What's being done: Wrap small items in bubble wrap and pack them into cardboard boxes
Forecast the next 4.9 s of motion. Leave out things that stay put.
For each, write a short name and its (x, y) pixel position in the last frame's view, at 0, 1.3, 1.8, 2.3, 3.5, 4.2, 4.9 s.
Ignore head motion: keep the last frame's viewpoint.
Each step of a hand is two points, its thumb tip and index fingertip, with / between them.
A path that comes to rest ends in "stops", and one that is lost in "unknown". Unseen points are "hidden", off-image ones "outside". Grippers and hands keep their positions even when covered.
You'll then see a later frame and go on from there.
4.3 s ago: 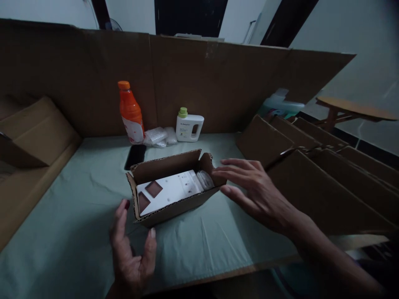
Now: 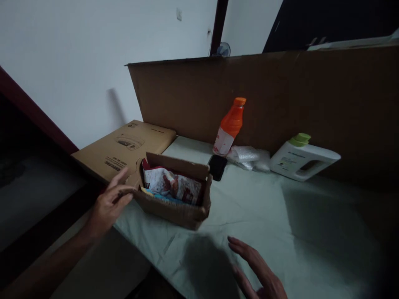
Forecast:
cardboard box with snack bags: (173, 191) (276, 226) (271, 220) (255, 222) (285, 194) (275, 186) (271, 184)
bubble wrap piece: (245, 154) (245, 154) (263, 154) (369, 264) stops

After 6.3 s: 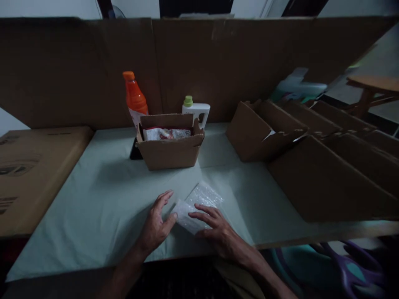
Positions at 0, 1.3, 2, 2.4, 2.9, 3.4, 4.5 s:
bubble wrap piece: (197, 208) (190, 216) (185, 201) (185, 200) (183, 204) (184, 202) (178, 213)
left hand: (173, 213)/(174, 193) (175, 247)/(186, 228) (173, 223)/(176, 207) (173, 221)/(176, 202) (175, 225)/(180, 213) (180, 222)/(181, 207) (174, 214)/(164, 195)
right hand: (207, 231)/(195, 237) (192, 180)/(188, 174) (202, 217)/(198, 203) (203, 229)/(194, 218) (199, 222)/(192, 216) (195, 221)/(187, 216) (188, 218)/(187, 206)

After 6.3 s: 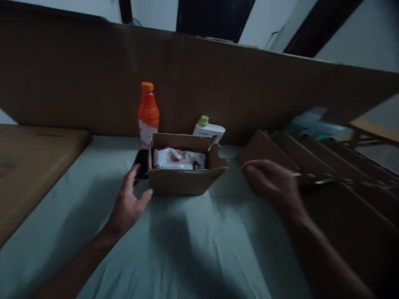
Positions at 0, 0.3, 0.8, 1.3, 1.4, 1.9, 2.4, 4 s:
cardboard box with snack bags: (184, 166) (179, 166) (208, 205) (321, 252) (323, 249) (316, 228) stops
left hand: (151, 187)/(141, 164) (164, 187)/(157, 169) (180, 240)/(176, 214) (271, 241)/(260, 212) (275, 253)/(265, 218) (275, 267)/(281, 234) outside (185, 263)/(185, 238)

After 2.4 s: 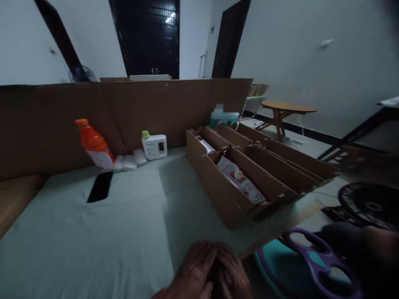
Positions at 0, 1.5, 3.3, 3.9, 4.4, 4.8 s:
bubble wrap piece: hidden hidden hidden (168, 212) (159, 212) (160, 211)
left hand: (206, 290)/(217, 250) (139, 251)/(141, 232) (180, 255)/(187, 245) (168, 213)/(171, 206) (159, 209)/(161, 204) (159, 208)/(162, 204)
right hand: (220, 267)/(211, 253) (168, 231)/(173, 233) (230, 175)/(228, 176) (206, 159)/(205, 162) unknown

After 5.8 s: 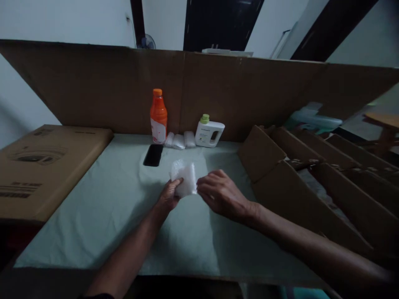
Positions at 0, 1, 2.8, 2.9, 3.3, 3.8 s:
bubble wrap piece: (188, 179) (179, 138) stops
bubble wrap piece: (178, 174) (171, 135) hidden hidden hidden hidden
bubble wrap piece: hidden hidden hidden (368, 188) (335, 236) (243, 215)
left hand: (184, 175)/(183, 174) (176, 175)/(175, 169) (207, 196)/(199, 192) (211, 197)/(203, 192) (294, 239)/(273, 201) (253, 216)/(240, 209)
right hand: (199, 188)/(198, 193) (187, 133)/(191, 129) (350, 194)/(354, 197) (375, 192)/(382, 196) (386, 228)/(363, 227) unknown

